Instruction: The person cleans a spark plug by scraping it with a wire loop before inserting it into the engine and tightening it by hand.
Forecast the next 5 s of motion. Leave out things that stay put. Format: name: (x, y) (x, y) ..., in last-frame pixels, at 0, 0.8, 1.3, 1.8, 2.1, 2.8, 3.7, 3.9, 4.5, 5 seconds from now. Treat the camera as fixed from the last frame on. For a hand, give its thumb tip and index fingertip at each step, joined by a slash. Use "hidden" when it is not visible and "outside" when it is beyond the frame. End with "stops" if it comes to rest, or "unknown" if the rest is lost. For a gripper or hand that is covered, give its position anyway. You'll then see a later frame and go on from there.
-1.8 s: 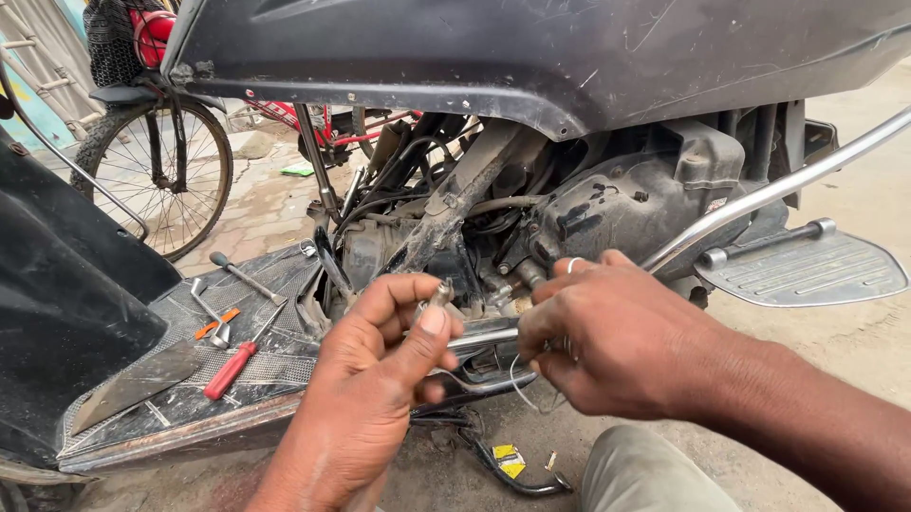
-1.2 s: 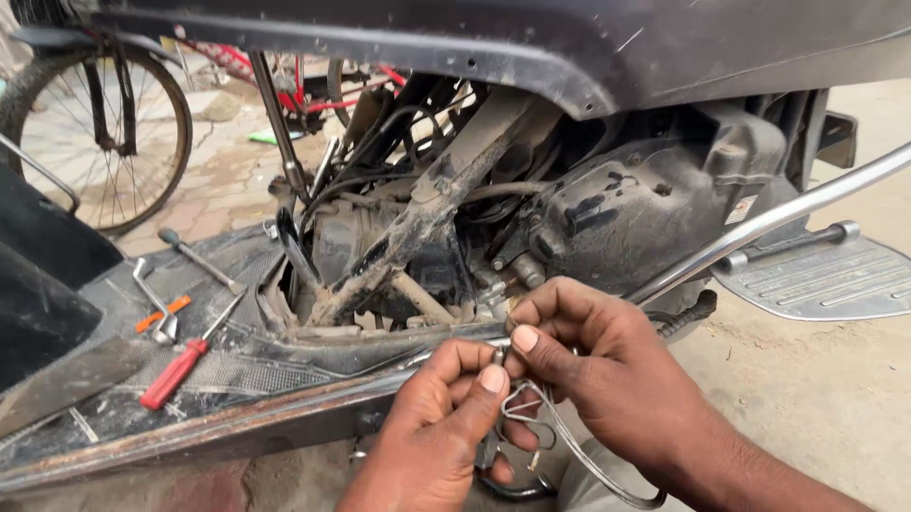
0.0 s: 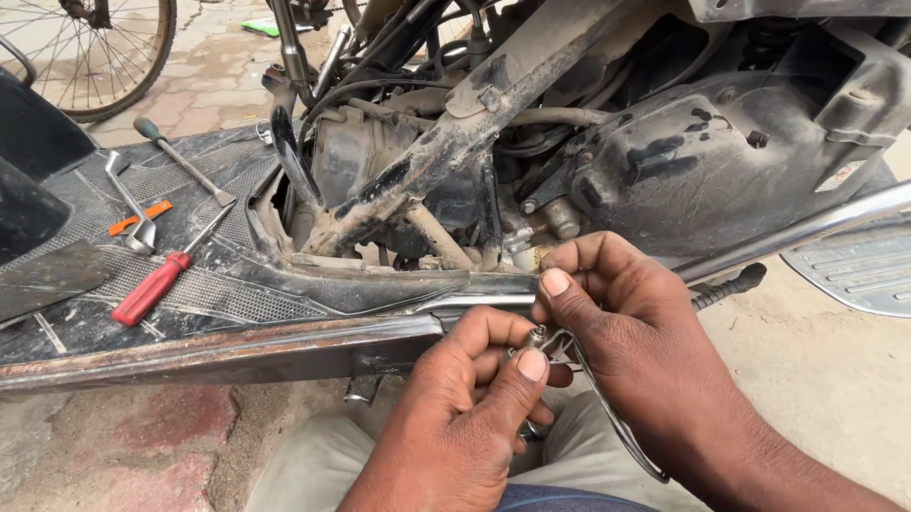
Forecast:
spark plug in grey metal socket: (524, 350) (465, 342) (464, 345) (475, 324) (491, 315) (535, 305) (518, 310) (488, 328) (507, 303) (500, 288)
coiled steel wire loop: (601, 395) (567, 356) (555, 351) (567, 329) (591, 344) (601, 333) (629, 327) (631, 366) (603, 238) (602, 212)
left hand: (539, 353)/(547, 349) (499, 351)/(497, 343) (515, 367)/(488, 341) (485, 318)/(505, 309) (490, 278)/(519, 293) (528, 296)/(512, 293) (492, 302)/(508, 296) (536, 328)/(516, 314) (561, 310)/(553, 302) (560, 296)/(547, 281)
right hand: (548, 276)/(543, 287) (547, 322)/(549, 312) (543, 327)/(548, 321) (558, 310)/(552, 299) (561, 297)/(560, 285) (592, 293)/(586, 272) (618, 284)/(599, 284) (599, 301)/(584, 309) (625, 279)/(625, 266) (629, 257)/(619, 243)

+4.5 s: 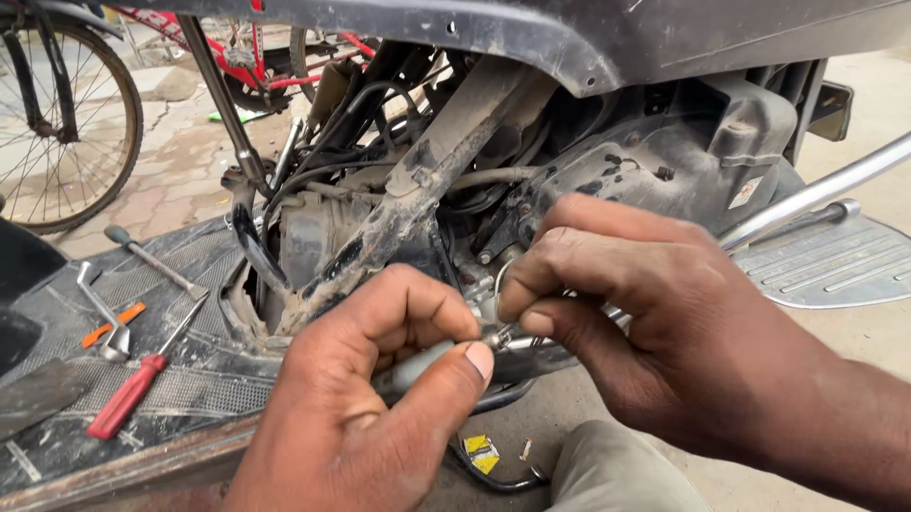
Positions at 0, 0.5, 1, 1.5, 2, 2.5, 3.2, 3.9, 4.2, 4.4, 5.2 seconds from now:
spark plug in grey metal socket: (430, 364) (421, 351) (476, 364) (479, 343) (398, 328) (417, 340) (400, 344) (381, 352) (396, 351) (397, 321) (432, 325)
coiled steel wire loop: (507, 292) (499, 270) (506, 295) (523, 278) (495, 321) (503, 377) (528, 381) (460, 273) (535, 394) (528, 360) (531, 337)
left hand: (477, 364)/(473, 355) (473, 351)/(465, 337) (459, 377)/(443, 372) (479, 362)/(448, 357) (460, 321)/(430, 327) (458, 343)/(428, 336) (435, 345)/(407, 339) (435, 355)/(417, 354) (446, 341)/(422, 348) (384, 336)/(368, 329) (496, 327)/(480, 343)
right hand: (531, 326)/(529, 314) (526, 308)/(519, 294) (538, 346)/(506, 329) (546, 330)/(531, 320) (506, 280)/(497, 274) (515, 303)/(507, 292) (487, 352)/(487, 362) (490, 304)/(481, 294) (493, 327)/(489, 337) (518, 307)/(515, 306) (542, 316)/(561, 285)

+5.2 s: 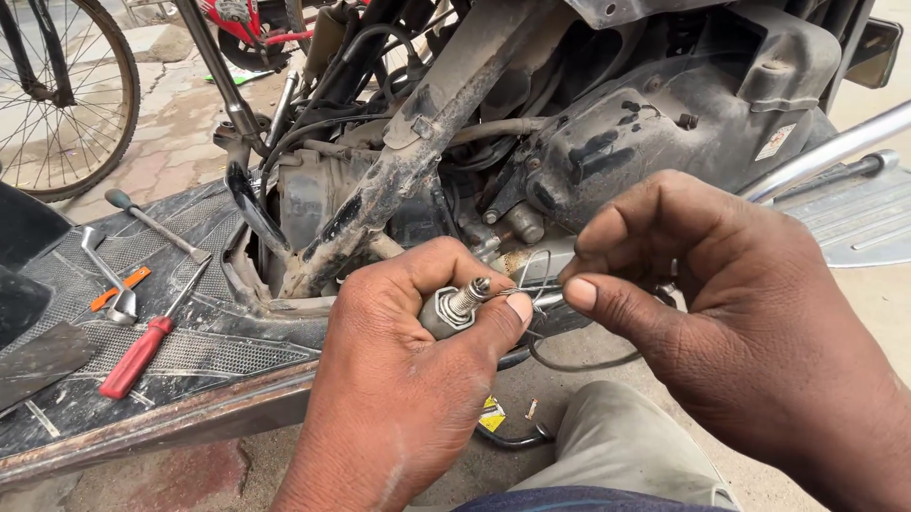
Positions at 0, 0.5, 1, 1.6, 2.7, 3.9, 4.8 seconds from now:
spark plug in grey metal socket: (451, 309) (453, 314) (436, 302) (436, 327) (486, 352) (467, 368) (485, 324)
coiled steel wire loop: (558, 320) (567, 338) (566, 313) (615, 302) (615, 255) (636, 238) (639, 236)
left hand: (520, 311)/(502, 327) (520, 307)/(509, 323) (507, 301)/(509, 302) (511, 341)/(503, 342) (479, 306)/(485, 301) (473, 321)/(471, 314) (466, 323)/(479, 350)
right hand: (569, 298)/(589, 264) (602, 294)/(635, 245) (579, 306)/(550, 267) (543, 344)/(535, 338) (536, 278)/(533, 284) (546, 260)/(548, 268) (541, 308)/(532, 293)

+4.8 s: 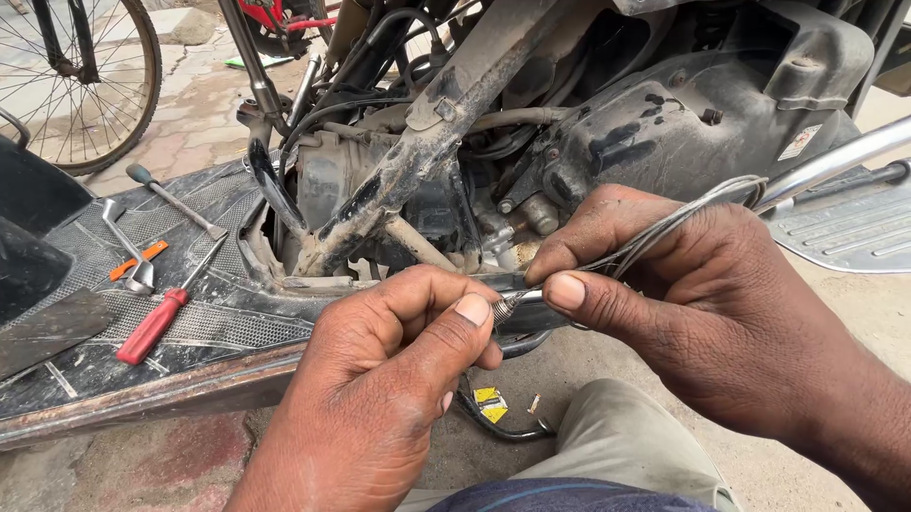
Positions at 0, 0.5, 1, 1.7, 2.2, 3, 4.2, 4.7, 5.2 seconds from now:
spark plug in grey metal socket: (497, 313) (507, 330) (432, 303) (455, 305) (459, 309) (444, 285) (443, 290) (463, 298) (456, 293)
coiled steel wire loop: (658, 230) (641, 230) (613, 247) (607, 262) (587, 315) (629, 219) (595, 271) (593, 308) (584, 313)
left hand: (478, 310)/(489, 339) (483, 340)/(484, 328) (470, 309)/(484, 306) (487, 322)/(491, 305) (500, 331)/(491, 324) (496, 293)/(491, 295) (487, 304)/(469, 275) (502, 319)/(476, 290) (491, 317)/(460, 282)
right hand: (554, 299)/(545, 284) (561, 302)/(539, 312) (539, 271)/(539, 315) (550, 255)/(541, 303) (541, 277)/(540, 326) (555, 256)/(549, 274) (542, 243)/(529, 307) (556, 262)/(543, 304) (548, 263)/(522, 298)

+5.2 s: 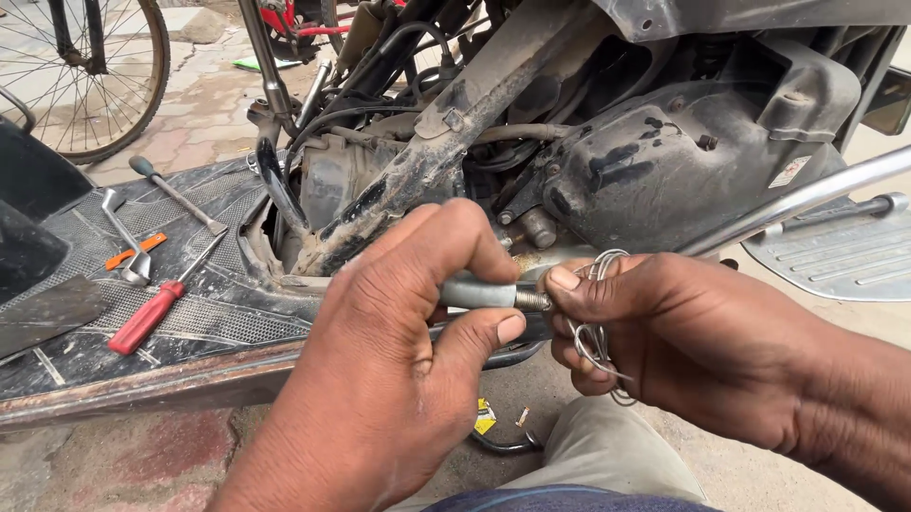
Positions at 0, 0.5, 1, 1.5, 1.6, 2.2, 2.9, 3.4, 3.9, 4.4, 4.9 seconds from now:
spark plug in grey metal socket: (481, 294) (476, 314) (457, 323) (477, 325) (473, 316) (481, 325) (469, 314) (459, 330) (487, 321) (482, 313) (485, 308)
coiled steel wire loop: (595, 324) (598, 352) (646, 220) (635, 223) (670, 186) (657, 215) (635, 214) (674, 213) (666, 215) (682, 200) (702, 207)
left hand: (513, 320)/(485, 284) (526, 335)/(490, 315) (460, 264)/(469, 298) (477, 265)/(490, 299) (473, 255)/(488, 298) (481, 266)/(490, 297) (449, 251)/(497, 297) (474, 268)/(479, 292) (470, 270)/(498, 273) (465, 264)/(495, 293) (473, 257)/(500, 287)
right hand: (562, 275)/(535, 306) (567, 296)/(533, 318) (581, 219)/(555, 256) (543, 238)/(539, 253) (554, 219)/(544, 231) (566, 229)/(565, 224) (534, 239)/(525, 250) (576, 230)/(571, 243) (569, 233)/(560, 246) (549, 225)/(549, 229) (569, 230)/(572, 234)

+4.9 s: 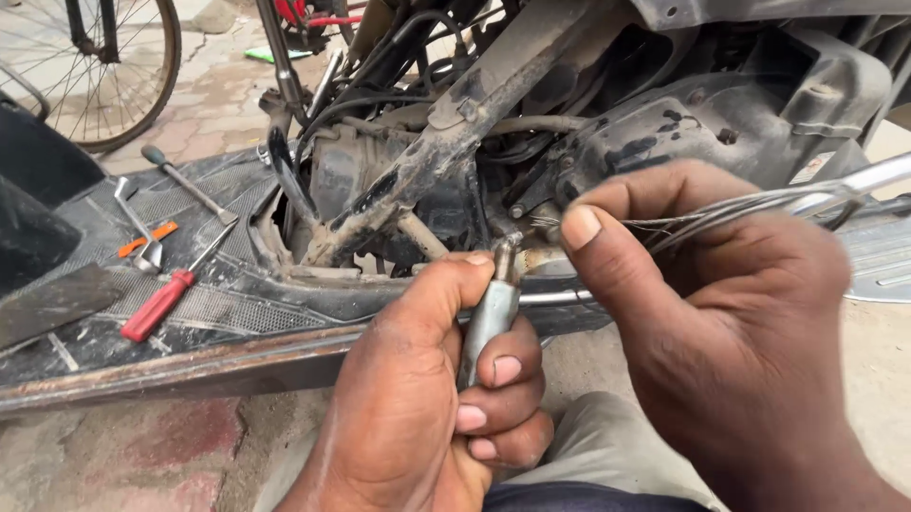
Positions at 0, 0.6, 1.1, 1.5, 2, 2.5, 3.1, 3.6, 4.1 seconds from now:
spark plug in grey metal socket: (492, 313) (498, 319) (489, 321) (505, 304) (502, 309) (503, 315) (490, 327) (487, 338) (492, 336)
coiled steel wire loop: (719, 213) (700, 229) (683, 229) (727, 209) (733, 217) (741, 223) (693, 231) (674, 231) (663, 249)
left hand: (481, 261)/(508, 292) (478, 261)/(520, 285) (475, 266)/(498, 268) (492, 252)/(501, 272) (492, 256)/(508, 281) (495, 264)/(514, 292) (487, 271)/(501, 281) (476, 283)/(501, 315) (480, 281)/(516, 306)
right hand: (580, 235)/(583, 238) (569, 249)/(574, 252) (559, 239)/(563, 245) (579, 252)/(577, 264) (573, 249)/(572, 256) (584, 223)/(589, 225) (577, 250)/(575, 268) (545, 266)/(548, 278) (551, 267)/(547, 276)

